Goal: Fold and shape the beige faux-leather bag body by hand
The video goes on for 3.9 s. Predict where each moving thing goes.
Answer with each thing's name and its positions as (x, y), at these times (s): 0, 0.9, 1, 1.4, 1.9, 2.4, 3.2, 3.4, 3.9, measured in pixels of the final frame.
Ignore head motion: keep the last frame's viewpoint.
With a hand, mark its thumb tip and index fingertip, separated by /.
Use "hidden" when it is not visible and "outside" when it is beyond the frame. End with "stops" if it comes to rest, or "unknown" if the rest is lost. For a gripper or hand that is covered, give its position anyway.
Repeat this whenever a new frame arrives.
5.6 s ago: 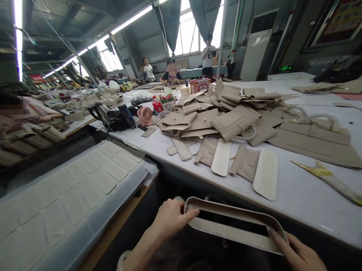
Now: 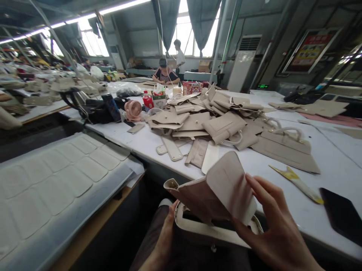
beige faux-leather bag body: (212, 245) (208, 246) (209, 245) (210, 242) (201, 245) (196, 239) (194, 238) (194, 237) (193, 234)
taupe pocket insert with white base panel: (219, 192) (221, 210) (222, 210) (219, 210) (209, 222) (211, 219) (216, 222) (218, 220) (218, 218)
right hand: (242, 208)/(249, 176) (252, 222)/(226, 209) (251, 217)/(231, 203) (249, 218)/(232, 207) (232, 237)/(206, 216) (218, 228)/(207, 219) (198, 225)/(186, 208) (198, 225)/(187, 209) (200, 224)/(187, 210)

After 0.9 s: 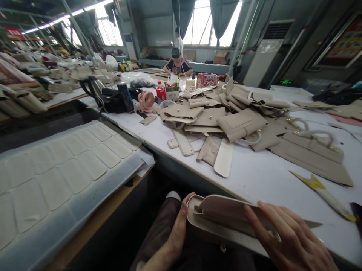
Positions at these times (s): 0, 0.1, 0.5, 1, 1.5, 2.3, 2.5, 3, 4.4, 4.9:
beige faux-leather bag body: (221, 247) (222, 247) (223, 244) (213, 245) (208, 239) (206, 237) (206, 235) (204, 233) (233, 225) (236, 225)
taupe pocket insert with white base panel: (240, 215) (242, 215) (237, 214) (224, 224) (225, 220) (230, 224) (232, 222) (231, 221) (232, 223) (236, 225)
left hand: (183, 201)/(194, 194) (183, 202)/(194, 194) (183, 201)/(193, 194) (183, 202)/(193, 195) (184, 201)/(195, 195) (184, 200)/(194, 193) (185, 200)/(195, 194) (189, 201)/(196, 194) (261, 262)/(271, 246) outside/(281, 247)
right hand: (277, 233)/(249, 215) (276, 228)/(255, 210) (271, 228)/(255, 214) (249, 244)/(221, 217) (232, 231)/(221, 220) (209, 224)/(198, 205) stops

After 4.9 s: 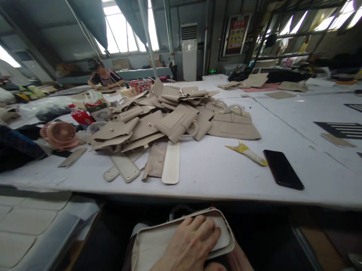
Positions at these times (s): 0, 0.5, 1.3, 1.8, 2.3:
beige faux-leather bag body: (182, 242) (182, 248) (176, 244) (185, 254) (186, 252)
taupe pocket insert with white base panel: (182, 242) (181, 243) (174, 238) (188, 244) (189, 243)
left hand: outside/(224, 235) (222, 245)/(222, 237) (218, 245)/(219, 239) (214, 216)/(222, 219) (213, 217)/(223, 219)

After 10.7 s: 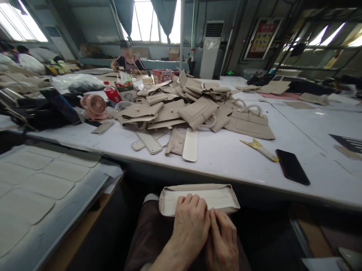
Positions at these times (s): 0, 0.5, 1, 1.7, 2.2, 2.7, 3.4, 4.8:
left hand: (205, 209)/(206, 214) (187, 212)/(188, 217) (173, 216)/(172, 220) unknown
right hand: (209, 231)/(213, 214) (193, 232)/(193, 216) (183, 230)/(183, 216) (183, 227)/(176, 214) (180, 229)/(174, 215) (201, 225)/(194, 211) (182, 214)/(175, 218) (198, 221)/(190, 215)

